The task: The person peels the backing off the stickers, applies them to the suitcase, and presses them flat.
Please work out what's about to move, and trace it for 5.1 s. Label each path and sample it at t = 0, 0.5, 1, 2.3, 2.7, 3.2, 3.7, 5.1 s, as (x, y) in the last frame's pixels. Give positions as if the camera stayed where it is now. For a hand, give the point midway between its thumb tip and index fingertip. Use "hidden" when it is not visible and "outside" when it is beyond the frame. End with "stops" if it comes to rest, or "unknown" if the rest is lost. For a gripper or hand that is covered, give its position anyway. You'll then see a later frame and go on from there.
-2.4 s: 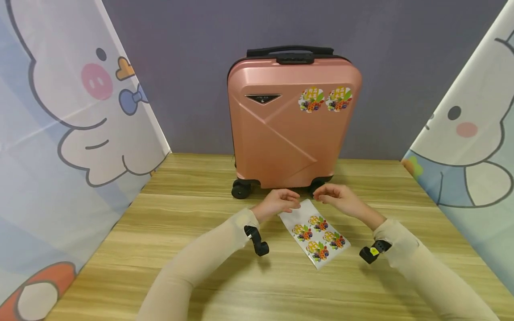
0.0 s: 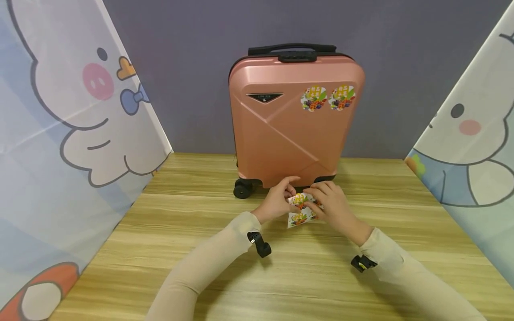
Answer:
white sticker backing sheet: (303, 211) (307, 210) (306, 209) (315, 207) (312, 213) (313, 217) stops
round fruit sticker: (299, 200) (304, 200) (304, 201) (306, 204) (307, 204) (308, 205) (307, 205) (309, 193)
round fruit sticker: hidden hidden hidden hidden hidden hidden (323, 208) (306, 202)
left hand: (303, 197) (301, 188) (301, 189) (299, 196) (296, 197) (295, 201) (295, 208) (299, 194)
right hand: (306, 201) (308, 197) (309, 198) (311, 198) (313, 198) (314, 198) (315, 198) (319, 186)

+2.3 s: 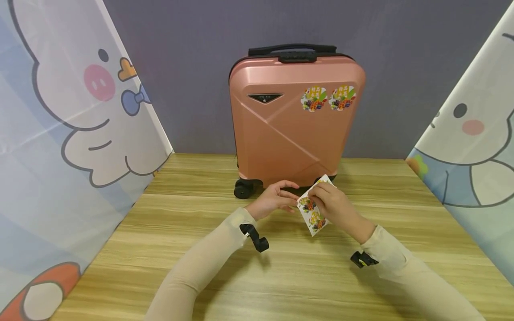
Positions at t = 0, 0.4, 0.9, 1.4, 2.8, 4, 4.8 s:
white sticker backing sheet: (315, 208) (312, 214) (314, 217) stops
round fruit sticker: (306, 204) (307, 204) (309, 206) (308, 205) (310, 194) (305, 188) (308, 176)
round fruit sticker: hidden hidden hidden (323, 209) (307, 202) stops
left hand: (299, 197) (297, 198) (296, 201) (295, 209) (300, 195) (298, 192) (298, 177)
right hand: (312, 199) (314, 198) (315, 199) (316, 199) (319, 187) (316, 181) (320, 170)

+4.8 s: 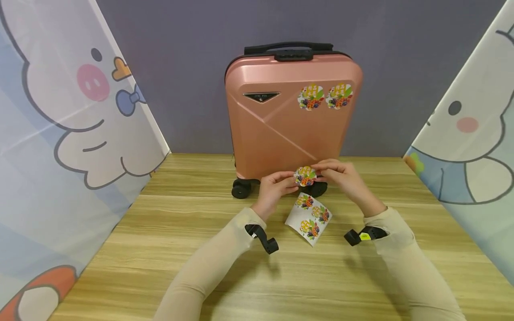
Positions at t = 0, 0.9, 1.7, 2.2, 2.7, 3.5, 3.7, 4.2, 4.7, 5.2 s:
round fruit sticker: (305, 176) (305, 162) (307, 150) (309, 141) (308, 132) (305, 124) stops
left hand: (296, 177) (293, 164) (294, 153) (297, 145) (296, 136) (294, 128) (294, 127) (295, 127) (292, 124) (291, 125)
right hand: (318, 169) (322, 156) (326, 145) (330, 135) (329, 125) (326, 118) (324, 118) (320, 121) (325, 116) (319, 101)

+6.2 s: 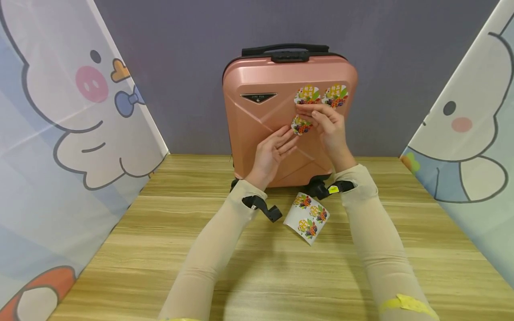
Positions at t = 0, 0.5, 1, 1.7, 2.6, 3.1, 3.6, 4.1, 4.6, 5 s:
white sticker backing sheet: (307, 218) (307, 218) (307, 218) (307, 218) (307, 218) (307, 218) (304, 217) (301, 210) (299, 209) (295, 209)
round fruit sticker: (302, 201) (302, 201) (302, 201) (302, 201) (302, 201) (302, 201) (302, 199) (301, 191) stops
left hand: (287, 128) (282, 135) (289, 152) (290, 168) (291, 193) (292, 204) (294, 205) (295, 196) (296, 193) (295, 192)
right hand: (308, 105) (308, 109) (304, 124) (303, 149) (310, 182) (313, 193) (313, 194) (309, 191) (305, 187) (304, 190)

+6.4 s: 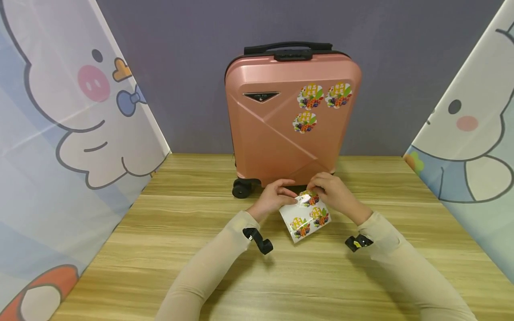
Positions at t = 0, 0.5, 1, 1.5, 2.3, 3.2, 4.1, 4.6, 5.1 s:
white sticker backing sheet: (304, 217) (300, 215) (297, 218) (295, 219) (290, 217) stops
round fruit sticker: (309, 198) (309, 197) (307, 196) (307, 194) (309, 194) (309, 189) (306, 185) (310, 177) (314, 171)
left hand: (298, 193) (297, 197) (293, 199) (288, 199) (282, 202) (299, 195) (300, 191) (304, 185) (307, 179)
right hand: (312, 190) (311, 190) (312, 190) (314, 190) (316, 188) (317, 184) (320, 178) (324, 170) (328, 162)

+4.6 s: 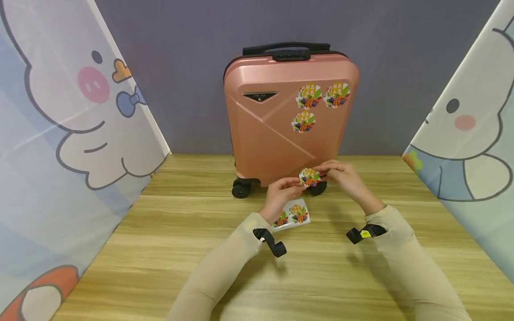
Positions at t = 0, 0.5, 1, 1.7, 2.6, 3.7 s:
round fruit sticker: (309, 177) (313, 171) (318, 162) (326, 151) (334, 136) (331, 126)
left hand: (303, 185) (306, 179) (311, 170) (319, 160) (326, 150) (327, 141)
right hand: (323, 170) (327, 161) (332, 152) (341, 138) (352, 123) (349, 117)

